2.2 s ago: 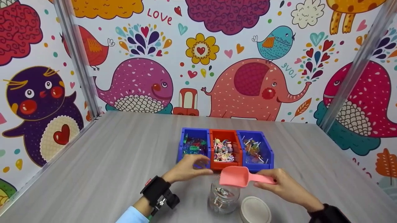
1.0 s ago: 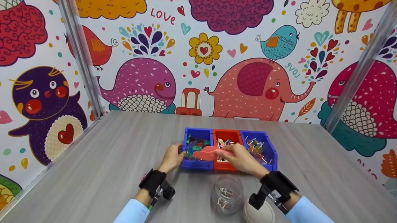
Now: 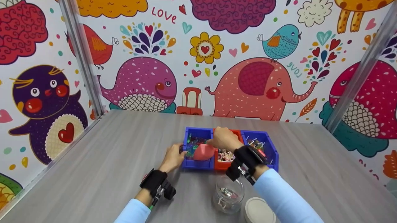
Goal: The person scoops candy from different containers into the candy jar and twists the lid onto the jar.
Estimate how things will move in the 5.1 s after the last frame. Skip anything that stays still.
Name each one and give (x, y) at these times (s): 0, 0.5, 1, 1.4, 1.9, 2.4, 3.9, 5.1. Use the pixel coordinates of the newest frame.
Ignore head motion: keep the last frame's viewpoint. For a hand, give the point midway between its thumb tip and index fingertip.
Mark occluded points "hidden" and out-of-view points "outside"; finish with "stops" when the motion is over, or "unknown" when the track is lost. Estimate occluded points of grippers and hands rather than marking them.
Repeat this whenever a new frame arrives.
scoopful of translucent colorful candies: hidden hidden hidden hidden hidden (194, 152) (195, 150) (199, 145)
right hand: (210, 146) (207, 147) (207, 154) (211, 156) (207, 157) (205, 156) (210, 156) (215, 151)

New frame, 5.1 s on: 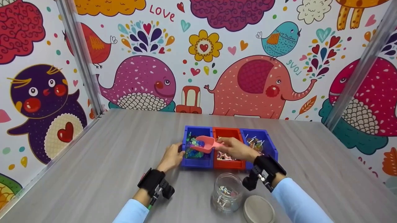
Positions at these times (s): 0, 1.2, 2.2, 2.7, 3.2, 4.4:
pink plastic scoop: (208, 144) (230, 146) (245, 166) (249, 176) (255, 182) (253, 180)
scoopful of translucent colorful candies: (198, 143) (217, 143) (233, 164) (235, 175) (241, 183) (229, 192)
left hand: (183, 150) (187, 148) (223, 183) (226, 188) stops
right hand: (214, 149) (238, 153) (256, 171) (260, 180) (265, 184) (261, 186)

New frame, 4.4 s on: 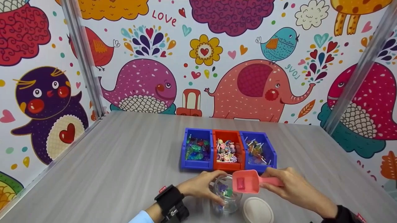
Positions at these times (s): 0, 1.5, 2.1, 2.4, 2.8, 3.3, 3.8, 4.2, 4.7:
pink plastic scoop: (252, 181) (248, 177) (244, 160) (242, 156) (240, 154) (237, 152) (236, 155) stops
left hand: (226, 192) (224, 188) (194, 153) (185, 149) stops
right hand: (260, 187) (259, 182) (253, 166) (249, 161) (246, 157) (242, 154) (237, 151) (233, 150) (235, 149)

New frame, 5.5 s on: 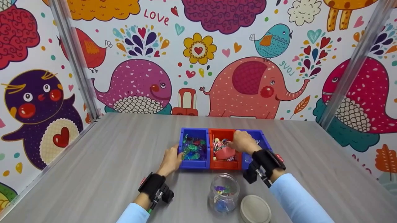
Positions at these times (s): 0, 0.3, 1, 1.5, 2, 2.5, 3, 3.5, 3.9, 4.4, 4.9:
right hand: (231, 148) (231, 148) (231, 149) (236, 154) (235, 150) (234, 151) (236, 153) (234, 154) stops

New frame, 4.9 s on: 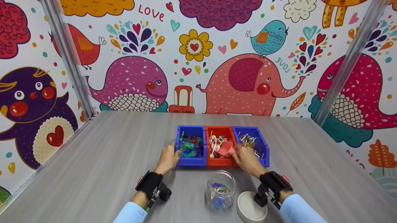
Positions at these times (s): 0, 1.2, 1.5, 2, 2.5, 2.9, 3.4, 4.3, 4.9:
scoopful of swirl lollipops: hidden (216, 147) (216, 147) (217, 146) (217, 146) (217, 147) (217, 145) (223, 139) (223, 143)
left hand: (178, 149) (179, 150) (178, 149) (179, 150) (178, 150) (178, 149) (178, 150) (178, 149) (186, 144)
right hand: (230, 154) (227, 154) (227, 154) (229, 154) (228, 154) (228, 154) (230, 154) (235, 150) (239, 155)

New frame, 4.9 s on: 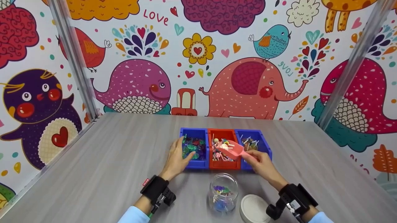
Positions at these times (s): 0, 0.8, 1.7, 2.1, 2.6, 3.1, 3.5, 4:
pink plastic scoop: (235, 151) (239, 166) (247, 178) (249, 177) (249, 177) (248, 176) stops
scoopful of swirl lollipops: (226, 146) (229, 161) (235, 178) (237, 177) (237, 179) (232, 180) hidden hidden
left hand: (189, 146) (219, 181) (223, 192) stops
right hand: (242, 158) (250, 172) (257, 179) (259, 178) (257, 180) stops

